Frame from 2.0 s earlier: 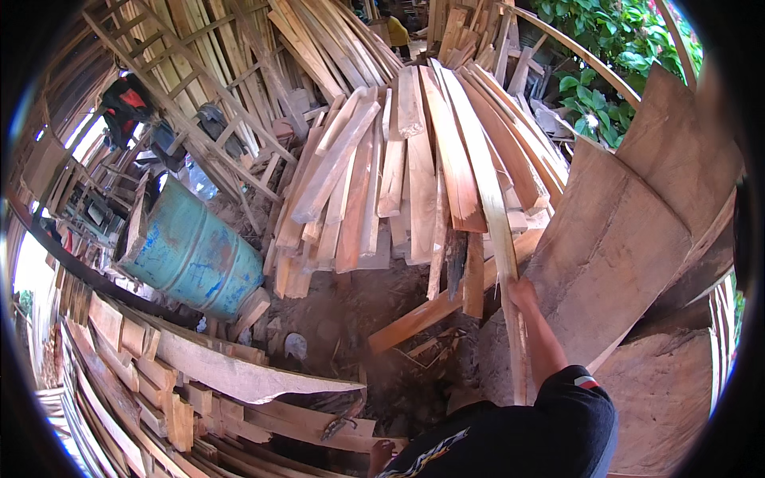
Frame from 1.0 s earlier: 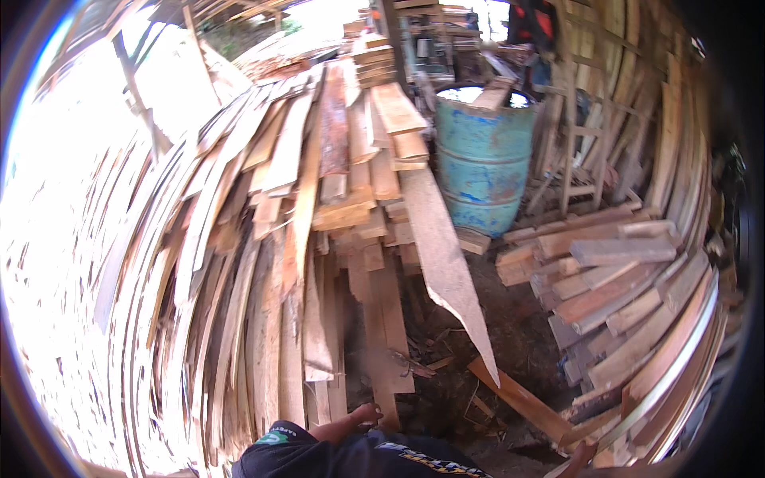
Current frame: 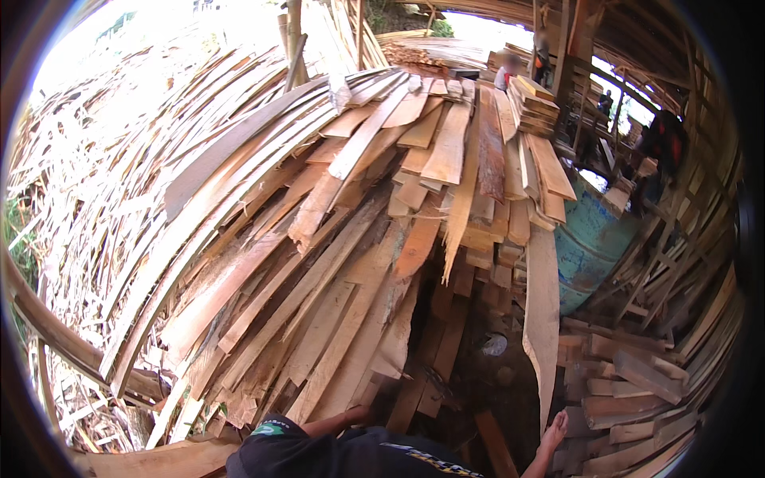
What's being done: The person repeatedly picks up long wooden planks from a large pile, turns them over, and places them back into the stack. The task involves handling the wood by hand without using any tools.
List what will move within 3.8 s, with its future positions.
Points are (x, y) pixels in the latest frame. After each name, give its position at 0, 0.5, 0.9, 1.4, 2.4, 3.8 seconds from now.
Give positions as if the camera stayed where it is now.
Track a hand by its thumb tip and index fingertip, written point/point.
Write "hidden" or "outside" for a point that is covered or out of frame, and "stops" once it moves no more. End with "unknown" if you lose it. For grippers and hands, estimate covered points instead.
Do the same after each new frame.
thin plank with ragged reddish end: (349, 155) (349, 155) (349, 155) (349, 155) (349, 155) (343, 75)
left hand: (373, 423)/(373, 421) (377, 435)/(377, 430) (376, 451)/(373, 446) (375, 453)/(371, 455) (376, 408)/(376, 405) (286, 62)/(305, 62)
right hand: (562, 417)/(564, 415) (547, 401)/(545, 404) (544, 405)/(545, 407) (528, 416)/(541, 411) (526, 418)/(538, 411) (535, 423)/(553, 416)

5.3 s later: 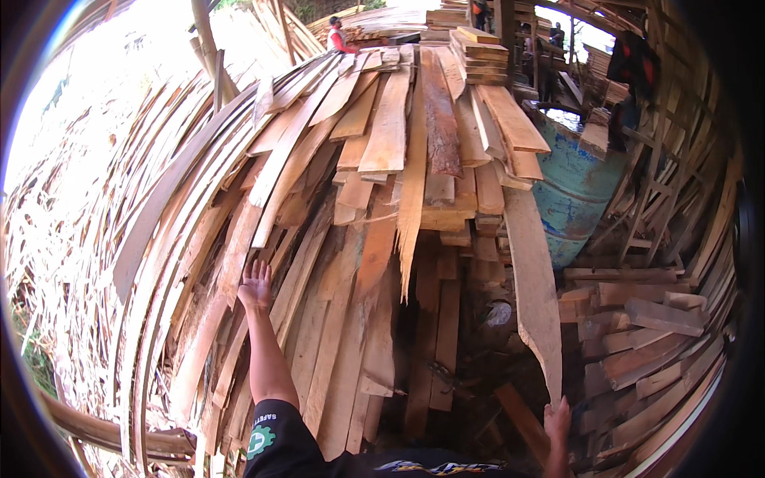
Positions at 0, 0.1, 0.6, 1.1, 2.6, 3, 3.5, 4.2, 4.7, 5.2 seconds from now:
tan square-ended plank: (296, 161) (296, 161) (304, 139) (277, 75) (316, 154) stops
left hand: (237, 270)/(247, 258) (239, 259)/(246, 249) (248, 221)/(250, 209) (232, 88)/(233, 78) (275, 251)/(278, 247) (356, 357)/(356, 349) (456, 396)/(459, 392) (520, 371)/(517, 365) (539, 380)/(533, 367) (530, 383)/(526, 368)
right hand: (548, 408)/(564, 397) (547, 408)/(563, 397) (547, 408)/(562, 398) (548, 408)/(564, 397) (536, 405)/(552, 394) (534, 407)/(550, 394) stops

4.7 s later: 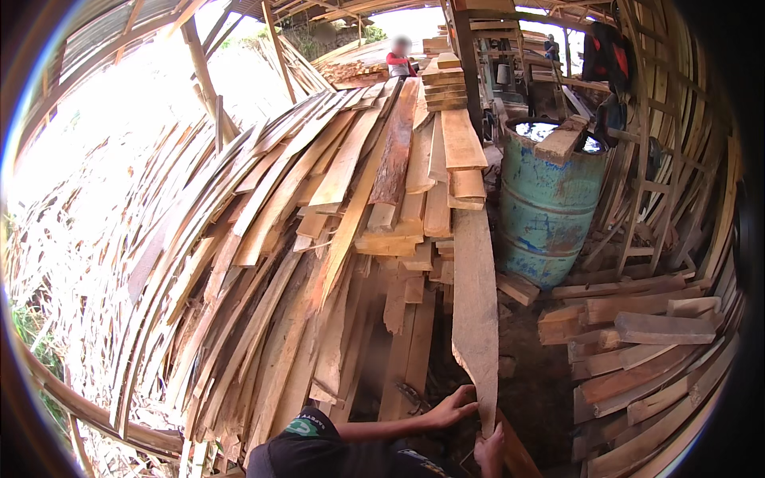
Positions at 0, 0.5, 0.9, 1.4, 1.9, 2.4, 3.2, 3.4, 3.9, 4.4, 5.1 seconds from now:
wide pale tapered plank: (193, 200) (193, 200) (193, 200) (188, 212) (187, 196) (254, 148) (335, 295) (394, 281) (431, 317) (459, 390) (452, 380)
left hand: (476, 403)/(476, 390) (458, 405)/(462, 390) (191, 281)/(195, 276) (179, 269)/(183, 269) (174, 241)/(178, 241) (267, 147)/(272, 157) outside (382, 416)/(401, 410) (406, 303)/(417, 294) outside (362, 327)/(338, 317)
right hand: (476, 434)/(499, 422) (472, 435)/(495, 419) (486, 428)/(505, 416) (492, 431)/(503, 424) (489, 435)/(511, 422) (486, 433)/(507, 421) (496, 452)/(508, 427) (599, 459)/(609, 436) (663, 452)/(665, 450) (578, 471)/(588, 455) unknown

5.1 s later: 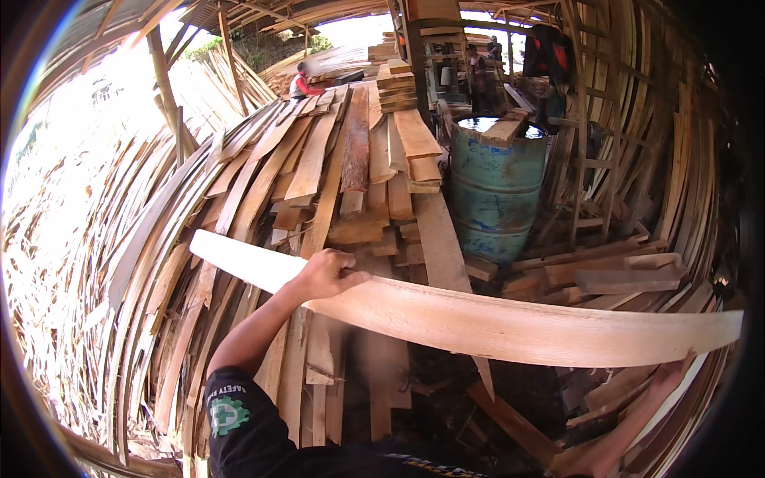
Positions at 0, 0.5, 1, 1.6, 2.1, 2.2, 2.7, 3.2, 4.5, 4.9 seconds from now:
wide pale tapered plank: (448, 320) (571, 374) (628, 345) (617, 373) (622, 400) (625, 404) (636, 424) (664, 407) (677, 357) (677, 357)
left hand: (368, 278)/(343, 277) (421, 352)/(404, 347) (563, 346)/(559, 347) (609, 366)/(608, 338) (527, 422)/(525, 419) (533, 433)/(532, 429) (529, 468)/(532, 461) (511, 452)/(520, 446) (500, 352)/(499, 338) (484, 358)/(493, 348)
right hand: (691, 355)/(689, 339) (568, 384)/(566, 371) (484, 401)/(505, 380) (588, 383)/(594, 376) (621, 393)/(621, 390) (608, 410)/(607, 410) (554, 461)/(563, 459) (629, 442)/(634, 441) (578, 411)/(586, 405) (572, 414)/(581, 407)

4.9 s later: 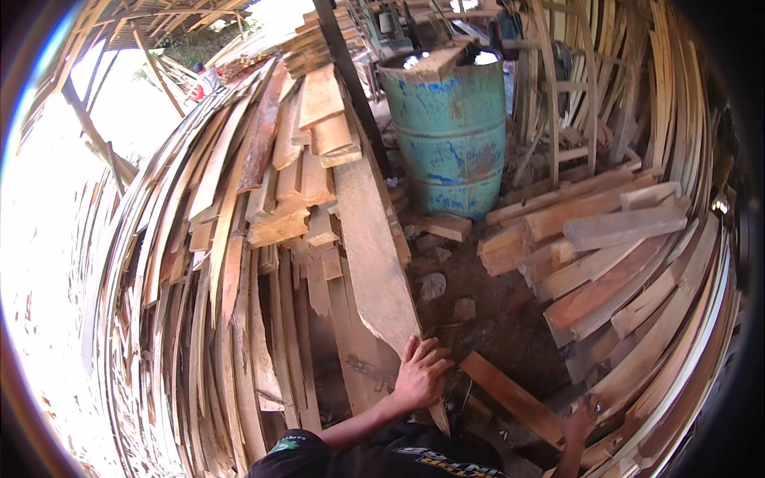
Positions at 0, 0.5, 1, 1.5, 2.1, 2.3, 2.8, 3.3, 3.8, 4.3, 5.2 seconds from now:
reddish bark-sided plank: (262, 129) (262, 129) (262, 129) (262, 129) (262, 129) (258, 133) (257, 131) (212, 81) (207, 82) (196, 105) (217, 131)
left hand: (438, 376)/(449, 361) (438, 378)/(448, 365) (450, 369)/(452, 359) (414, 338)/(411, 320) (261, 210)/(265, 206) (265, 197)/(272, 194) (264, 181)/(266, 182) (162, 98)/(172, 91) (160, 100)/(172, 95) (150, 126)/(154, 120) (190, 179)/(186, 185)
right hand: (570, 410)/(581, 400) (573, 410)/(582, 401) (579, 399)/(584, 392) (585, 392)/(588, 388) (486, 385)/(490, 378) (448, 382)/(449, 379) (453, 383)/(452, 384) (447, 386)/(450, 393) (444, 385)/(446, 389) (448, 388)/(452, 379) (443, 386)/(449, 390)

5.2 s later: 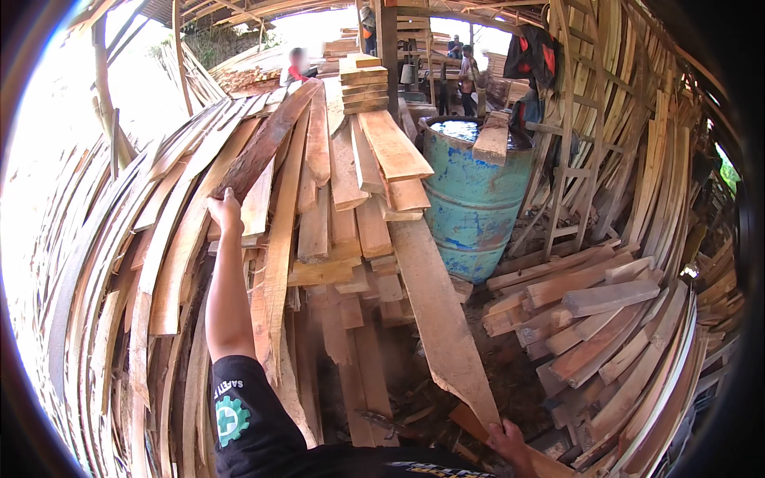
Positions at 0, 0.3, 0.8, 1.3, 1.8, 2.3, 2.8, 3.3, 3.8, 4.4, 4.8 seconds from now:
reddish bark-sided plank: (265, 141) (270, 124) (333, 202) (398, 333) (444, 341) (491, 357) (478, 372) (477, 321) (521, 303) (623, 335) (650, 408)
left hand: (236, 187)/(227, 192) (243, 171)/(237, 159) (348, 333)/(364, 318) (480, 475)/(485, 469) (447, 471)/(440, 454) (431, 320)/(450, 321) (441, 333)/(457, 326) (489, 387)/(495, 370) (543, 424)/(540, 403) (609, 402)/(607, 392) (639, 410)/(638, 405)
right hand: (494, 427)/(494, 430) (493, 427)/(492, 431) (495, 419)/(491, 425) (519, 410)/(497, 412) (508, 446)/(510, 431) outside outside outside outside outside outside

